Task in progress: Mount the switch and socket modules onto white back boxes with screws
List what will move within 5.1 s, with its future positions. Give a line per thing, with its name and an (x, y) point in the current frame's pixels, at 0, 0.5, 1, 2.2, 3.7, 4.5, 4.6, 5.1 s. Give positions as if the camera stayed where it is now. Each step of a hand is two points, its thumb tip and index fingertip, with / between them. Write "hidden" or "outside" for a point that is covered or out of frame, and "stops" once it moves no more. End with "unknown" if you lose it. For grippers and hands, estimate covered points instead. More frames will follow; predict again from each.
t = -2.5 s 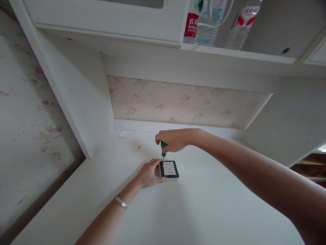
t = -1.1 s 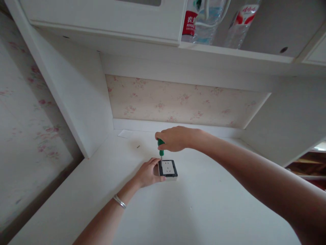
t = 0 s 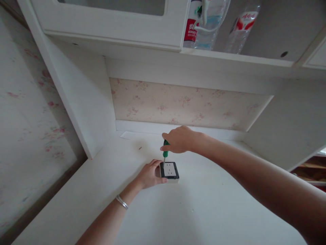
green-handled screwdriver: (166, 152) (164, 152) (167, 151) (165, 153) (166, 152) (203, 156) (203, 158) (200, 163)
left hand: (167, 182)/(165, 162) (167, 182)/(165, 162) (167, 182)/(165, 162) (167, 182)/(165, 162) (167, 182)/(165, 161) (174, 178)/(171, 160) (174, 178)/(172, 162) (170, 172)/(167, 157)
right hand: (162, 149)/(166, 141) (162, 150)/(164, 142) (164, 148)/(167, 140) (163, 153)/(165, 143) (160, 150)/(167, 142) (217, 155)/(215, 161) (218, 158)/(215, 163) (213, 163)/(210, 169)

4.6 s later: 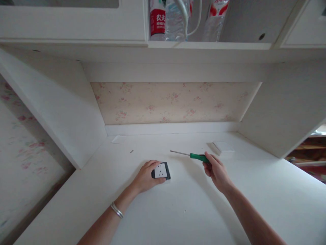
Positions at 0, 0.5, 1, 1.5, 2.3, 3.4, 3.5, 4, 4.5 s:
green-handled screwdriver: (193, 156) (191, 161) (187, 164) (188, 164) (188, 165) (192, 163) stops
left hand: (164, 180)/(162, 163) (160, 175)/(157, 159) (133, 151)/(133, 152) (138, 151)/(139, 151) (155, 166)/(157, 160) (167, 168)/(168, 169) (166, 168)/(169, 169) stops
right hand: (206, 154)/(204, 160) (203, 160)/(201, 166) (199, 161)/(197, 167) (200, 161)/(198, 167) (200, 162)/(198, 168) (206, 160)/(203, 166) stops

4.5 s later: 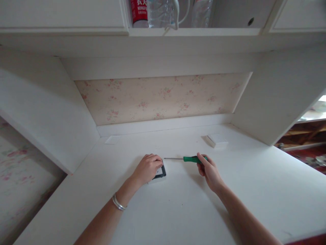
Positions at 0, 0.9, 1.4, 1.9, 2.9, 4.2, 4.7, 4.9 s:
green-handled screwdriver: (186, 159) (188, 158) (172, 152) (166, 151) (157, 150) (154, 152) (159, 151) (157, 153)
left hand: (162, 165)/(165, 168) (152, 180)/(149, 159) (151, 183)/(148, 161) stops
right hand: (199, 154)/(198, 160) (201, 152)/(200, 156) (174, 141)/(178, 144) (166, 142)/(171, 144) (148, 145)/(160, 138) (149, 152)/(149, 143) (151, 145)/(159, 141) (152, 153)/(152, 145)

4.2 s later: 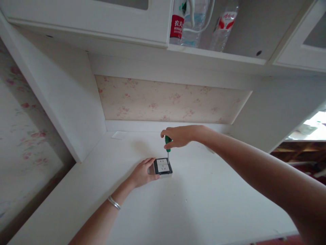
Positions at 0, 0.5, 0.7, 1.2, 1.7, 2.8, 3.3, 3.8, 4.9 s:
green-handled screwdriver: (168, 148) (172, 148) (171, 150) (168, 147) (169, 146) (179, 148) (175, 149) (172, 150) (174, 150)
left hand: (159, 176)/(156, 158) (159, 177)/(156, 158) (159, 177)/(156, 158) (159, 177)/(156, 158) (159, 177)/(156, 158) (170, 175)/(167, 155) stops
right hand: (165, 147)/(164, 140) (166, 142)/(171, 139) (168, 148)/(166, 142) (165, 145)/(166, 141) (166, 144)/(167, 139) (177, 139)/(182, 139) (173, 140)/(178, 140) (178, 147)/(171, 148) (180, 148)/(174, 147)

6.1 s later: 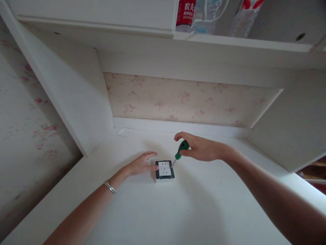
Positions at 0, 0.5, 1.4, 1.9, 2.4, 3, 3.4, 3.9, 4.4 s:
green-handled screwdriver: (179, 154) (175, 150) (171, 148) (171, 148) (173, 149) (172, 149) (173, 149) (177, 142) (189, 163)
left hand: (158, 167)/(158, 154) (161, 180)/(160, 159) (160, 180)/(160, 160) (160, 180)/(160, 160) (160, 180)/(160, 160) (160, 180)/(160, 160) (159, 180)/(161, 160) (159, 182)/(160, 159) (157, 171)/(156, 155)
right hand: (179, 151)/(176, 142) (172, 144)/(173, 137) (166, 139)/(166, 133) (168, 142)/(169, 138) (165, 141)/(175, 140) (167, 145)/(173, 141) (166, 145)/(174, 143) (178, 132)/(187, 139) (198, 160)/(197, 163)

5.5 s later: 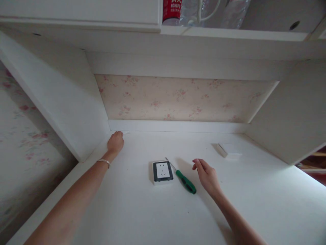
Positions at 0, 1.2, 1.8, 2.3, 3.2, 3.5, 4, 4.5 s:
white square cover frame: (124, 134) (164, 165) (170, 189) (162, 173) (161, 174) (161, 174) (162, 174) (160, 174)
left hand: (122, 136)/(124, 136) (156, 168)/(155, 161) (162, 176)/(164, 179) (156, 170)/(156, 167) (156, 172)/(154, 162) (158, 184)/(155, 162) (156, 180)/(154, 158) (150, 165)/(149, 157)
right hand: (197, 160)/(193, 167) (176, 170)/(174, 162) (174, 171)/(170, 166) (170, 180)/(169, 166) (170, 182)/(167, 168) (170, 182)/(167, 169) (175, 172)/(174, 167) (172, 176)/(170, 170)

